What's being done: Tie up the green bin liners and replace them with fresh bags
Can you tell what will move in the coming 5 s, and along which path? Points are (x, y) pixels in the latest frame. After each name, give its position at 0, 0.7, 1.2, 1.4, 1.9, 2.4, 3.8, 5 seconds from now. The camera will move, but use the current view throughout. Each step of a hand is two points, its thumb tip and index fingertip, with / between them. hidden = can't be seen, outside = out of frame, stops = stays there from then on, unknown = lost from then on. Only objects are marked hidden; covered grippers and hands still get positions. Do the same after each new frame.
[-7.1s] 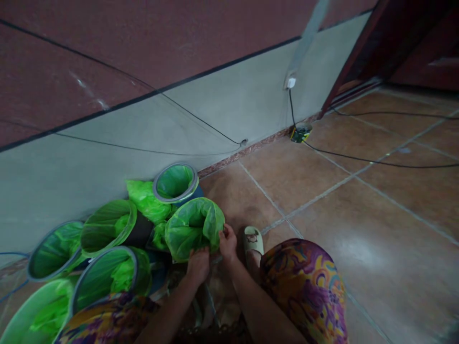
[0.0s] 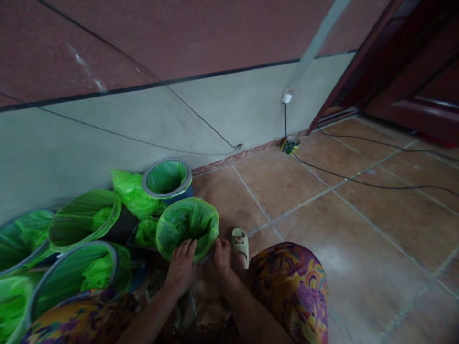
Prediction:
left hand: (190, 263)/(196, 242) (205, 275)/(213, 255) (197, 268)/(204, 253) (196, 265)/(202, 253) (186, 263)/(194, 258) (199, 255)/(203, 239) (188, 268)/(196, 257) (185, 265)/(191, 266)

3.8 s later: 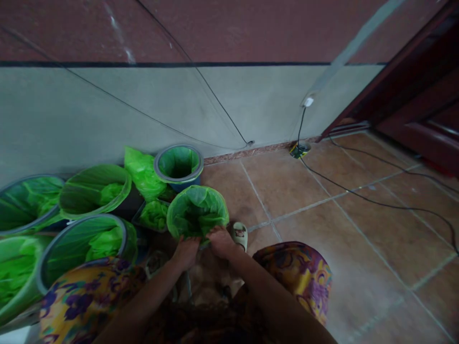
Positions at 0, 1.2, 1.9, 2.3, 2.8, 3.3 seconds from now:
left hand: (195, 251)/(202, 242) (192, 249)/(196, 250) (179, 239)/(189, 231) (200, 246)/(204, 244) (196, 248)/(199, 246) (193, 247)/(197, 246)

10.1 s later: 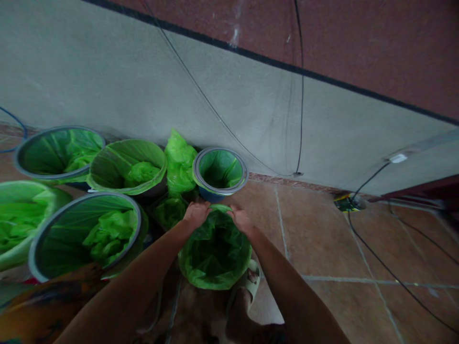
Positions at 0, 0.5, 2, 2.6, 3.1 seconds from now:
grey plastic bin ring: (220, 171) (220, 171) (225, 173) (223, 250) (222, 249)
left hand: (212, 210)/(209, 208) (193, 212)/(188, 206) (184, 205)/(178, 203) (189, 239)/(189, 245) (190, 237)/(189, 242)
right hand: (227, 212)/(228, 209) (251, 240)/(256, 243) (251, 186)/(249, 193) (259, 246)/(258, 248) (256, 245)/(255, 248)

